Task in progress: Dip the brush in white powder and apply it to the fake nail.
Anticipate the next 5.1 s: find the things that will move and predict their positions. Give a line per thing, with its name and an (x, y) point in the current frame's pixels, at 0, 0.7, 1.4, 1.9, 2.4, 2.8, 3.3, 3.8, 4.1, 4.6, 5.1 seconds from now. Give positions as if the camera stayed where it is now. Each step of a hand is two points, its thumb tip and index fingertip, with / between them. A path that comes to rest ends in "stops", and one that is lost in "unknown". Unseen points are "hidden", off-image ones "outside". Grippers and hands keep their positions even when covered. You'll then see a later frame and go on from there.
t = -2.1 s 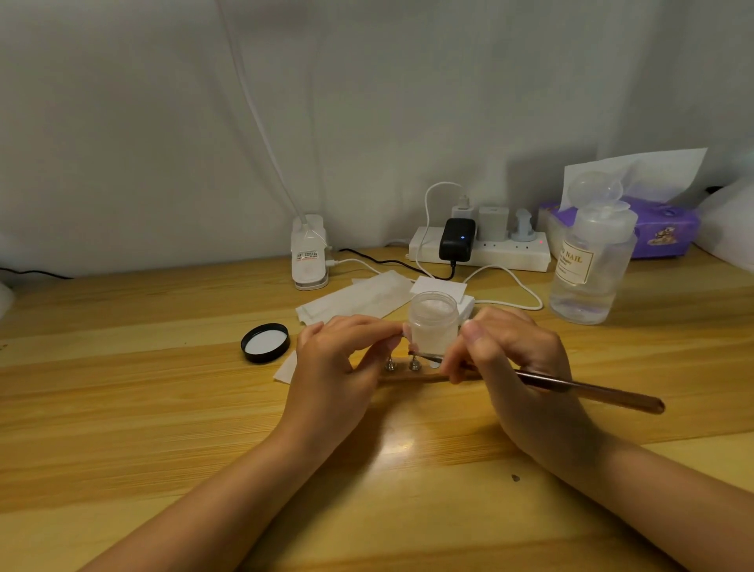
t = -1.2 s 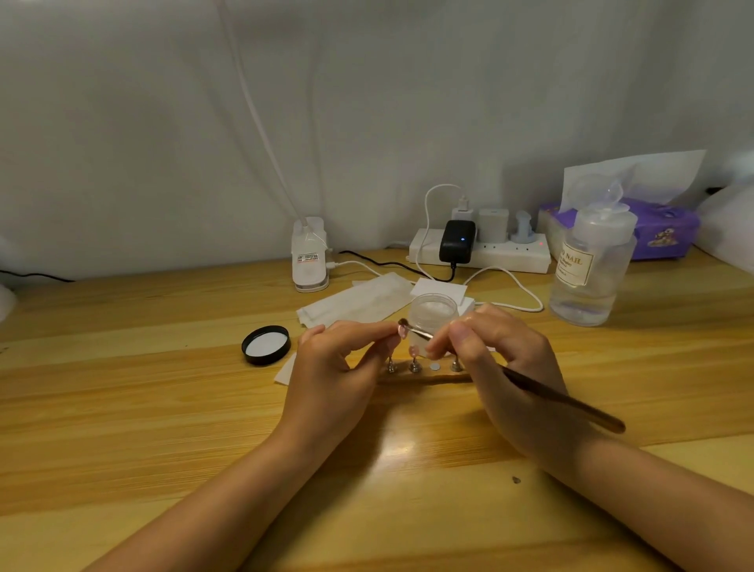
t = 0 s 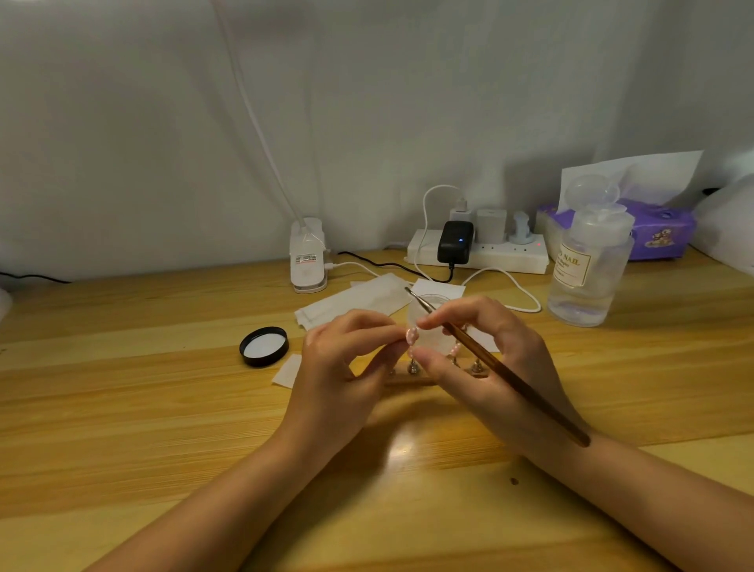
brown-handled nail brush: (497, 367) (493, 372) (509, 358) (495, 379) (490, 384) (509, 377) (498, 390) (496, 392) (498, 391) (499, 389) (542, 343)
pink fake nail on metal holder: (411, 335) (419, 342) (438, 328) (428, 357) (426, 361) (421, 352) stops
pink fake nail on metal holder: (454, 351) (454, 351) (454, 351) (454, 351) (454, 351) (448, 354) (442, 356) (443, 358) (441, 354) (424, 350) (399, 345)
left hand: (406, 346)/(420, 316) (421, 358)/(425, 328) (421, 371)/(413, 308) (413, 373)/(415, 313) (412, 378)/(411, 329) (410, 377)/(406, 340) (411, 373)/(407, 336) (411, 370)/(406, 331) (412, 370)/(411, 326) (426, 370)/(412, 355) (414, 353)/(415, 346)
right hand: (417, 346)/(423, 317) (403, 351)/(415, 328) (427, 336)/(438, 317) (420, 364)/(421, 347) (422, 372)/(420, 351) (436, 354)/(442, 333) (438, 362)/(441, 343) (436, 361)/(440, 345) (435, 357)/(437, 341) (419, 359)/(427, 330) (465, 289)/(454, 289)

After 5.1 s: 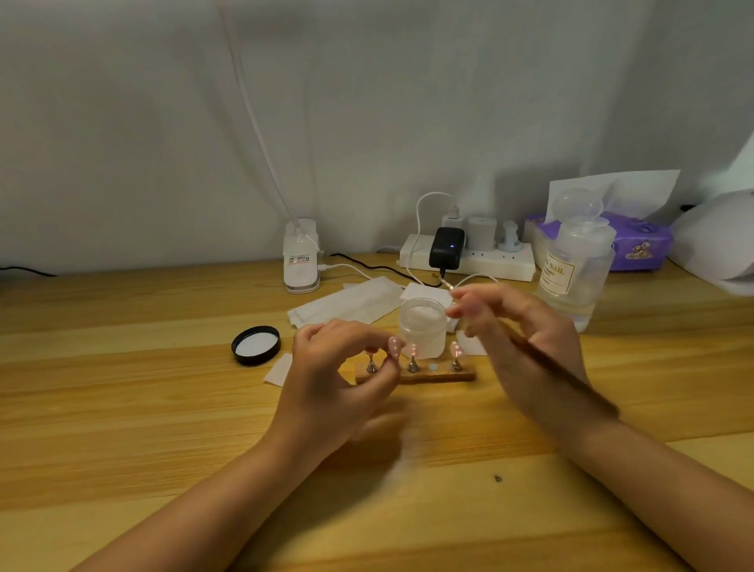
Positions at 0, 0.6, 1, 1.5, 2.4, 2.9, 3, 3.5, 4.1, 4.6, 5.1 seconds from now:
brown-handled nail brush: (528, 347) (481, 255) (451, 266) (516, 266) (538, 382) (517, 384) (529, 391) (526, 383) (534, 390) (501, 386) (531, 384)
pink fake nail on metal holder: (394, 346) (393, 329) (393, 328) (391, 326) (401, 336) stops
left hand: (406, 355)/(407, 348) (394, 341)/(402, 315) (393, 340)/(400, 317) (391, 338)/(398, 309) (393, 345)/(411, 324) (389, 347)/(405, 333) (389, 346)/(405, 332) (387, 346)/(405, 327) (394, 342)/(406, 323) stops
right hand: (457, 295)/(446, 294) (416, 262)/(447, 271) (389, 288)/(423, 291) (460, 250)/(466, 276) (487, 313)/(448, 352) (475, 323)/(434, 353) (476, 325)/(436, 368) (480, 319)/(442, 353) (480, 322)/(445, 364) (448, 330)/(422, 356) (483, 318)/(441, 363)

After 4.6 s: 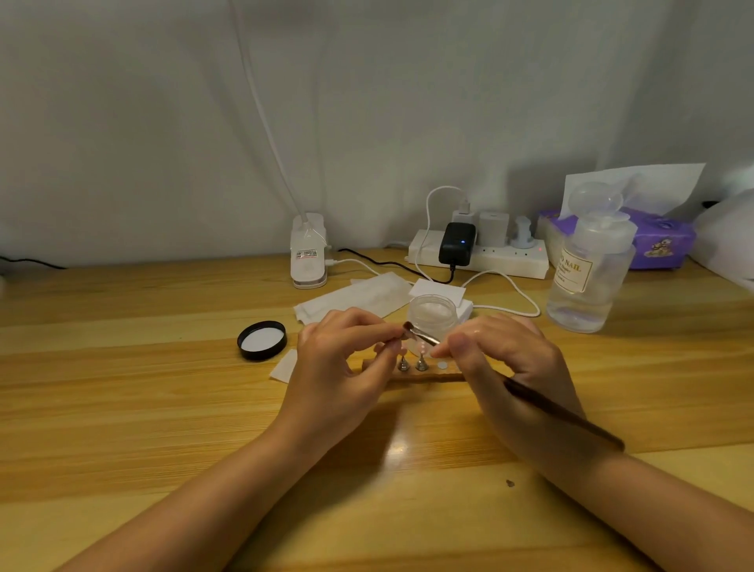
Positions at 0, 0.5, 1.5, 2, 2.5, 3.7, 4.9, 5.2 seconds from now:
brown-handled nail brush: (515, 387) (548, 385) (542, 390) (523, 382) (540, 393) (533, 386) (534, 399) (517, 394)
right hand: (460, 327)/(432, 354) (498, 315)/(451, 361) (481, 317)/(443, 361) (468, 321)/(438, 349) (467, 326)/(441, 372) (479, 320)/(442, 363) (466, 329)/(435, 377) (460, 331)/(424, 363)

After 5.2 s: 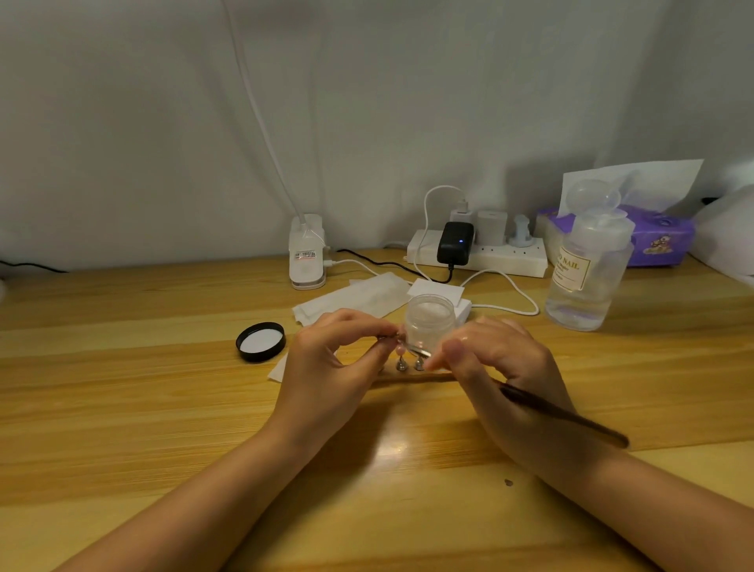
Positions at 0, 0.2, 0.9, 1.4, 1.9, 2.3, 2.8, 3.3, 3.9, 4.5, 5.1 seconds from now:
brown-handled nail brush: (514, 393) (515, 388) (504, 388) (530, 396) (504, 390) (528, 398) (512, 390) (510, 389) (518, 391) (526, 394) (522, 397)

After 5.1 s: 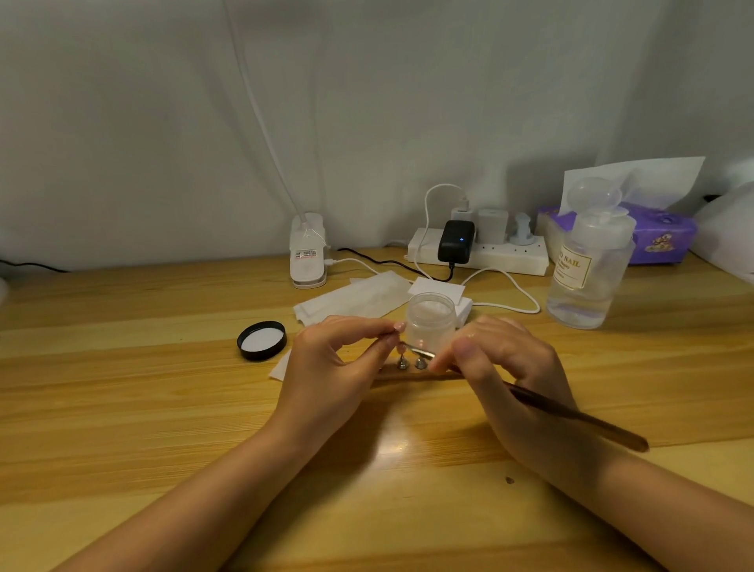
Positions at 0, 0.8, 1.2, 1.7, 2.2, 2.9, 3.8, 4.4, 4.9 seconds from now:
brown-handled nail brush: (523, 395) (517, 381) (515, 380) (526, 370) (513, 380) (516, 380) (541, 385) (525, 376) (516, 386)
right hand: (454, 332)/(428, 364) (456, 322)/(426, 355) (456, 320)/(426, 349) (476, 314)/(439, 347) (452, 321)/(424, 341) (454, 325)/(430, 343) (480, 319)/(441, 364) (474, 317)/(431, 355) (459, 320)/(423, 347)

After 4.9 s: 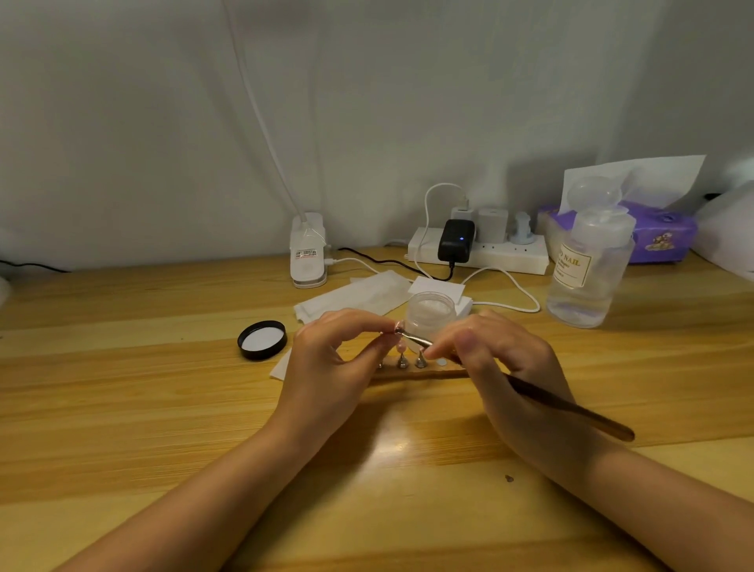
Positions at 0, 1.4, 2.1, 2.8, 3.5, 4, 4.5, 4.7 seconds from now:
brown-handled nail brush: (516, 384) (529, 371) (527, 373) (524, 369) (523, 375) (530, 360) (497, 369) (498, 376)
pink fake nail on metal holder: (399, 327) (402, 328) (404, 331) (402, 330) (403, 329) (403, 328) (409, 334) (418, 343)
left hand: (402, 338)/(412, 318) (401, 339)/(410, 315) (401, 341)/(411, 320) (398, 339)/(412, 316) (397, 339)/(410, 313) (402, 334)/(412, 308) (420, 346)/(424, 331) (429, 357)/(435, 336)
right hand: (459, 319)/(423, 346) (474, 304)/(438, 341) (472, 310)/(434, 342) (470, 301)/(436, 333) (461, 320)/(434, 353) (474, 302)/(445, 336) (417, 356)/(424, 316) (417, 357)/(419, 325)

